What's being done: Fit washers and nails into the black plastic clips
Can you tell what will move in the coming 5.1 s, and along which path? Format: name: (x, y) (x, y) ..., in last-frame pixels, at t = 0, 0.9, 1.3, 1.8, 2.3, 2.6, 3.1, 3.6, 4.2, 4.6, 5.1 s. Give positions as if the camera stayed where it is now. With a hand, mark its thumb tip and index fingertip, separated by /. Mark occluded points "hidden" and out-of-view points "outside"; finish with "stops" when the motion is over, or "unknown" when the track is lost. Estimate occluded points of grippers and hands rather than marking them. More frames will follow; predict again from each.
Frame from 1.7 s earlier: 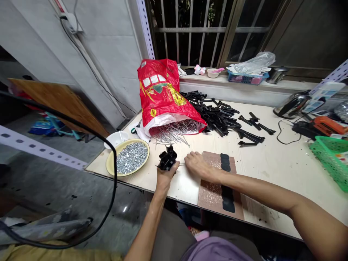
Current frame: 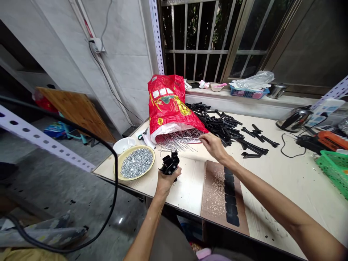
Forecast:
bundle of black plastic clips: (170, 163) (173, 162) (181, 160) (178, 161) (164, 160) (173, 162) (173, 163) (173, 163) (170, 156) (172, 155) (181, 154)
long metal nail: hidden hidden hidden hidden hidden (187, 140) (178, 151) hidden hidden hidden hidden
long metal nail: hidden hidden hidden hidden hidden hidden hidden hidden hidden (185, 138) (181, 146)
left hand: (182, 168)/(179, 165) (183, 167)/(180, 165) (185, 167)/(181, 158) (183, 169)/(180, 161) (176, 162)/(173, 159) (185, 164)/(182, 159) (186, 166)/(182, 162) (183, 162)/(182, 161) (180, 161)/(178, 161) (177, 164)/(175, 163) (183, 162)/(180, 156)
right hand: (201, 140)/(198, 141) (197, 148)/(197, 150) (204, 141)/(200, 142) (187, 144)/(185, 142) unknown

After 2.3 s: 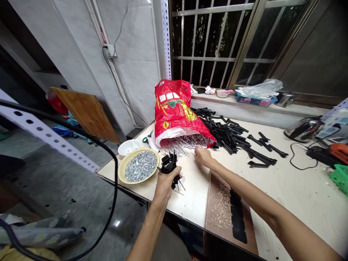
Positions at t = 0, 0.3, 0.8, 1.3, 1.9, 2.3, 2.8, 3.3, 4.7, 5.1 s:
bundle of black plastic clips: (170, 165) (179, 167) (179, 168) (180, 169) (176, 161) (178, 160) (186, 159) (185, 156) (197, 156) (204, 147)
long metal nail: hidden (195, 146) (186, 157) hidden hidden hidden hidden hidden hidden hidden
long metal nail: hidden hidden hidden hidden hidden (191, 143) (190, 152) hidden hidden hidden
left hand: (182, 168)/(179, 164) (192, 171)/(188, 165) (192, 173)/(188, 168) (190, 169)/(188, 167) (186, 167)/(183, 167) (183, 170)/(180, 169) (189, 168)/(186, 162) (189, 166)/(187, 164) (212, 162)/(206, 160) (210, 146)/(207, 145)

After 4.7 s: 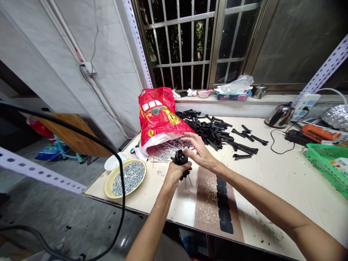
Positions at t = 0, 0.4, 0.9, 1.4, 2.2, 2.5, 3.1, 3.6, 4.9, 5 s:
bundle of black plastic clips: (181, 159) (185, 150) (190, 148) (195, 147) (211, 153) (211, 153) (205, 162) stops
black plastic clip: hidden hidden hidden hidden (232, 155) (236, 158) (215, 179) (211, 176) (216, 185) (219, 185)
left hand: (192, 163)/(188, 162) (187, 148)/(187, 148) (196, 149)/(195, 147) (204, 150)/(202, 147) (212, 156)/(213, 149) (224, 162)/(225, 156) (174, 178)/(177, 178) (160, 175)/(160, 176) (185, 177)/(183, 176) (187, 177)/(186, 176)
right hand: (184, 150)/(182, 142) (187, 150)/(183, 146) (196, 145)/(193, 141) (205, 142)/(198, 139) (235, 150)/(237, 149) (244, 156)/(243, 156) (211, 181)/(207, 179) (203, 183)/(198, 180) (193, 181)/(191, 180) (194, 180)/(194, 181)

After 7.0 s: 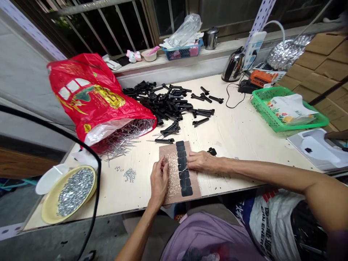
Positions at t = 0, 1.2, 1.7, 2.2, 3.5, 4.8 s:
black plastic clip: (206, 155) (228, 149) stops
black plastic clip: hidden (171, 137) (162, 162) (172, 162) (206, 140) (222, 163)
small metal washer: hidden hidden (120, 181) (128, 178) hidden hidden
left hand: (167, 165)/(166, 156) (119, 188)/(123, 183) (119, 183)/(124, 183) (126, 180)/(129, 176) (170, 164)/(162, 155) (169, 165)/(163, 156)
right hand: (190, 165)/(189, 170) (152, 142)/(154, 142) (133, 176)/(128, 175) (139, 175)/(139, 174) (189, 154)/(189, 155) (202, 152)/(203, 152)

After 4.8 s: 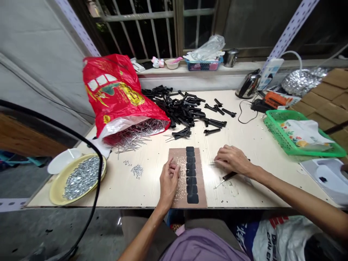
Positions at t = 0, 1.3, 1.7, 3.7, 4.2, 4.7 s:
black plastic clip: (229, 175) (249, 164) stops
black plastic clip: hidden (183, 153) (191, 153) (214, 155) (215, 165) (248, 173)
small metal washer: hidden (131, 164) (153, 159) hidden hidden hidden
left hand: (179, 166)/(173, 157) (130, 164)/(133, 165) (152, 161)/(154, 160) (177, 157)/(175, 151) unknown
right hand: (213, 159)/(213, 160) (155, 159)/(152, 158) (165, 160)/(163, 159) (201, 171)/(201, 176) (201, 171)/(202, 175) (202, 148)/(199, 146)

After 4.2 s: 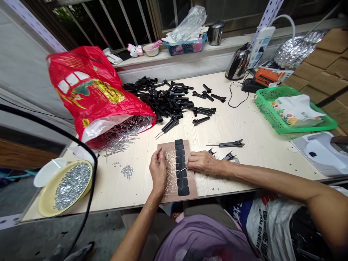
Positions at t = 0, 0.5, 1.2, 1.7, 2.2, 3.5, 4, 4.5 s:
black plastic clip: (207, 155) (240, 158) (240, 158) (240, 158) (240, 158) (240, 158) (240, 158) hidden
black plastic clip: hidden hidden (163, 127) (149, 154) (183, 156) (209, 160) (208, 145) (227, 160)
small metal washer: hidden hidden hidden (126, 157) (148, 157) hidden hidden hidden
right hand: (189, 164)/(191, 168) (189, 141)/(186, 139) (156, 132)/(157, 133) (136, 158)/(134, 156) (158, 156)/(159, 155) (188, 166)/(190, 170) (187, 155)/(189, 162) (204, 153)/(207, 154)

